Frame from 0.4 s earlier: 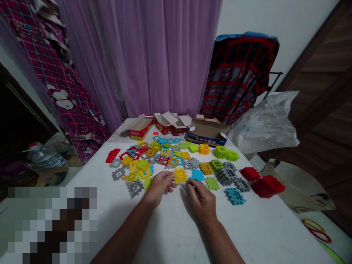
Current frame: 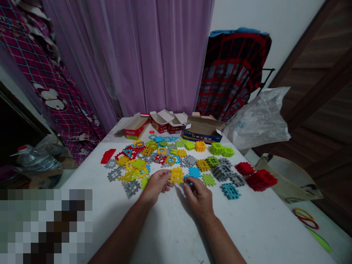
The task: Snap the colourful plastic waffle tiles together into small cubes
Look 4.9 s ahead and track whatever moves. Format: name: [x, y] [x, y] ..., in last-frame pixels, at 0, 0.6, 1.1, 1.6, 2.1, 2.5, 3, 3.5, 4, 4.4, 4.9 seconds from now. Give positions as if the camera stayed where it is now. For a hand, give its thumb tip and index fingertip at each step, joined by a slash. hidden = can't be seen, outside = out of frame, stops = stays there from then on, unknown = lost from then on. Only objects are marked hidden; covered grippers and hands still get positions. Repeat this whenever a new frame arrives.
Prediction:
yellow window waffle tile: [177, 175] [176, 181] [176, 183] [177, 183] [205, 176] [207, 173] [207, 177] [208, 174] stops
left hand: [173, 173]/[171, 175] [175, 173]/[174, 176] [176, 173]/[174, 178] [176, 174]/[175, 180] [167, 168]/[168, 171] [165, 169]/[165, 172] [175, 169]/[178, 163] [192, 167]/[195, 157] [189, 164]/[191, 158] [190, 165]/[190, 158] [194, 165]/[192, 155]
right hand: [186, 183]/[184, 180] [185, 185]/[183, 185] [183, 187]/[183, 179] [182, 190]/[181, 181] [203, 173]/[206, 171] [208, 178]/[212, 176] [210, 182]/[213, 180] [210, 181]/[212, 178] [210, 180]/[211, 176] stops

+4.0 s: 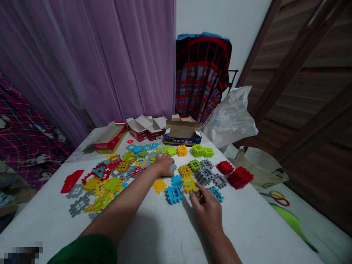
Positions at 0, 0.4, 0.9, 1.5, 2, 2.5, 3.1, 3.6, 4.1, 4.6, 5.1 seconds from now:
yellow window waffle tile: [189, 185] [188, 185] [187, 185] [187, 185] [186, 185] [189, 171] [180, 165] stops
left hand: [172, 174]/[174, 165] [173, 174]/[173, 166] [176, 174]/[174, 162] [186, 176]/[185, 164] [181, 173]/[181, 163] [156, 167]/[159, 162] [151, 194]/[157, 189] [151, 193]/[157, 189] [151, 193]/[156, 189] [151, 193]/[156, 188] [150, 197]/[156, 192]
right hand: [193, 191]/[194, 185] [191, 192]/[192, 185] [191, 192]/[191, 186] [191, 193]/[192, 186] [191, 192]/[191, 185] [191, 177]/[194, 172] [181, 169]/[185, 171] [182, 171]/[185, 172] [182, 171]/[185, 172] [193, 184]/[191, 185] [184, 187]/[181, 187]

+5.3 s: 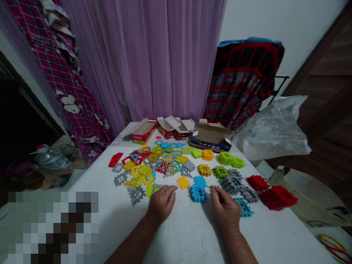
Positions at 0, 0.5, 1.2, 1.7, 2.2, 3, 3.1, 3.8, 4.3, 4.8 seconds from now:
lime green solid waffle tile: [145, 169] [144, 170] [148, 168] [178, 179] [185, 186] [184, 151] [189, 149] [195, 151] stops
left hand: [173, 191]/[178, 189] [145, 175]/[140, 167] [145, 169]/[147, 169] [174, 178]/[173, 185] [181, 184]/[180, 192] [182, 151]/[179, 152] [184, 148]/[183, 149] [191, 148]/[190, 150] [194, 158]/[190, 149] [195, 158]/[192, 153]
right hand: [213, 190]/[210, 188] [209, 190]/[208, 189] [211, 190]/[208, 189] [195, 193]/[198, 181] [187, 196]/[191, 182] [220, 188]/[217, 183] [220, 189]/[216, 184] [219, 189]/[214, 183] stops

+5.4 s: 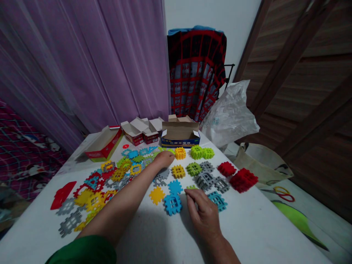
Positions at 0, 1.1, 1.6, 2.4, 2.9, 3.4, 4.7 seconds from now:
left hand: [173, 159]/[173, 162] [182, 158]/[178, 165] [169, 160]/[164, 150] [170, 161]/[167, 147] [171, 163]/[169, 146] [164, 160]/[165, 150] [173, 161]/[170, 149]
right hand: [191, 196]/[184, 192] [191, 195]/[183, 191] [190, 196]/[182, 193] [189, 196]/[182, 193] [189, 196]/[182, 193] [185, 200]/[178, 197] [188, 198]/[180, 195]

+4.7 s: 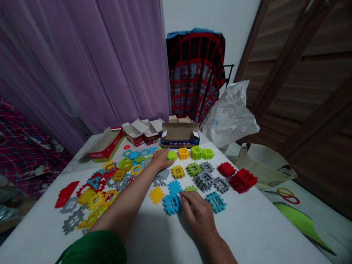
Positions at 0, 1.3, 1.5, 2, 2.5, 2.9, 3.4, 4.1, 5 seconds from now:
olive green solid waffle tile: hidden [143, 160] [145, 168] [146, 194] [146, 199] [146, 199] [146, 199] [145, 195] [147, 197]
left hand: [173, 161]/[170, 149] [137, 158]/[139, 159] [140, 168]/[141, 167] [140, 196]/[140, 195] [146, 165]/[148, 162] [151, 156]/[154, 154] [159, 160]/[159, 153] [150, 199]/[144, 188] [149, 204]/[144, 191]

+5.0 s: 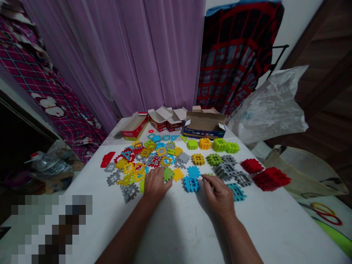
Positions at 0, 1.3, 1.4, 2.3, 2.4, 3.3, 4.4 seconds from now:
olive green solid waffle tile: [168, 174] [165, 179] [165, 179] [167, 178] [168, 177] [176, 174] [176, 174]
yellow solid waffle tile: [178, 175] [167, 157] stops
left hand: [169, 179]/[165, 169] [169, 163]/[164, 154] [168, 168]/[164, 163] [167, 186]/[165, 172] [168, 183]/[166, 169] [176, 182]/[177, 163] [180, 195]/[183, 186]

